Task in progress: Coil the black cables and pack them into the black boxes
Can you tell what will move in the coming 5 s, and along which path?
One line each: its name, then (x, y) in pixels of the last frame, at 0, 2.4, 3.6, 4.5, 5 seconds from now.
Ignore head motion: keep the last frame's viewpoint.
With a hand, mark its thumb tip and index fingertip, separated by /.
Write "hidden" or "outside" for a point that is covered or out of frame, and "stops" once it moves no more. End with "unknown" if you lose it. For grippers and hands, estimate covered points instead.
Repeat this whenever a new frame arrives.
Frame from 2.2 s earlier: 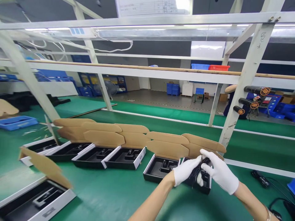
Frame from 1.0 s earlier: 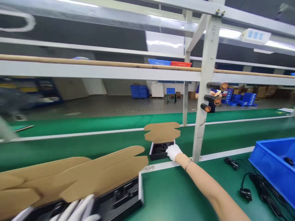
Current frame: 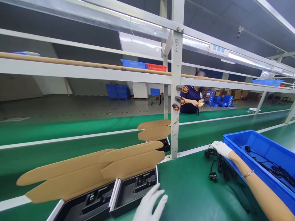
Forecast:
black cable with round head: (211, 153) hidden (138, 209) (144, 174) outside
right hand: (213, 144)/(212, 149) (176, 110)/(180, 108) (156, 201)/(142, 190) (157, 173)/(153, 163) (148, 182)/(149, 179)

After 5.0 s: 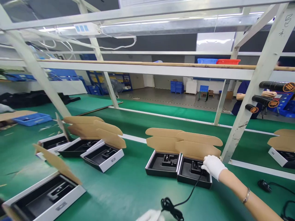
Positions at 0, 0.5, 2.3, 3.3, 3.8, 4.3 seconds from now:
black box with open cardboard lid: (164, 155) (164, 155) (189, 159) (191, 164) stops
black cable with round head: (182, 196) (200, 172) (231, 140) stops
black cable with round head: hidden hidden outside (209, 177) (217, 191) (224, 189)
right hand: (203, 169)/(203, 167) (206, 162)/(200, 153) outside/(292, 213) (250, 108)/(254, 107) (226, 201)/(210, 190) (227, 197)/(216, 177)

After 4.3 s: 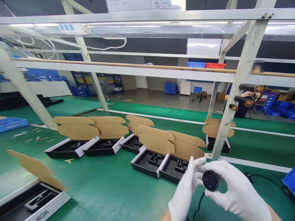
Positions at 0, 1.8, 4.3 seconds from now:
black box with open cardboard lid: (152, 155) (152, 155) (159, 147)
black cable with round head: (210, 181) (164, 192) hidden
left hand: (192, 162)/(207, 160) (156, 188)/(163, 190) (153, 157)/(147, 159)
right hand: (209, 186)/(200, 169) (181, 176)/(177, 165) (238, 166)/(234, 164)

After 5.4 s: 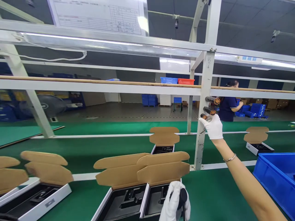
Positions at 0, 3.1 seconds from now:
black cable with round head: (183, 196) (137, 213)
left hand: (179, 184)/(184, 193) (129, 219)/outside
right hand: (200, 116)/(207, 116) (166, 205)/(162, 185)

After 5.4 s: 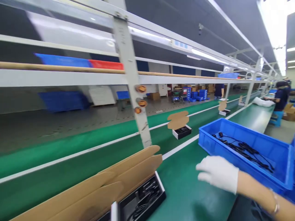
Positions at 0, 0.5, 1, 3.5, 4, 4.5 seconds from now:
black box with open cardboard lid: (136, 189) (136, 189) (136, 189) (136, 189) (136, 189) (141, 185)
black cable with round head: (145, 200) (145, 200) (145, 200) (145, 200) (145, 200) (151, 189)
bundle of black cables: (242, 149) (242, 149) (234, 146) hidden (228, 84) (196, 132)
right hand: (199, 174)/(199, 171) (236, 136)/(238, 136) (233, 165)/(233, 149) unknown

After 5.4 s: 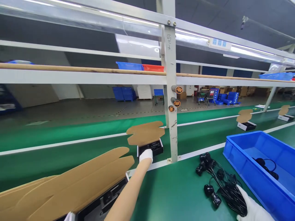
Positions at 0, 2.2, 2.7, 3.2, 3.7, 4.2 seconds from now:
black box with open cardboard lid: (147, 141) (182, 143) stops
black cable with round head: (154, 148) (185, 151) (185, 151) (185, 151) (185, 151) hidden
bundle of black cables: (224, 184) (227, 193) stops
black cable with round head: (210, 191) (210, 191) (210, 191) (204, 185) (167, 165) (147, 210)
right hand: (244, 218)/(235, 189) (228, 166)/(228, 169) (215, 162)/(215, 167) (219, 183)/(221, 188) (209, 191)/(211, 195) (171, 109)/(178, 107)

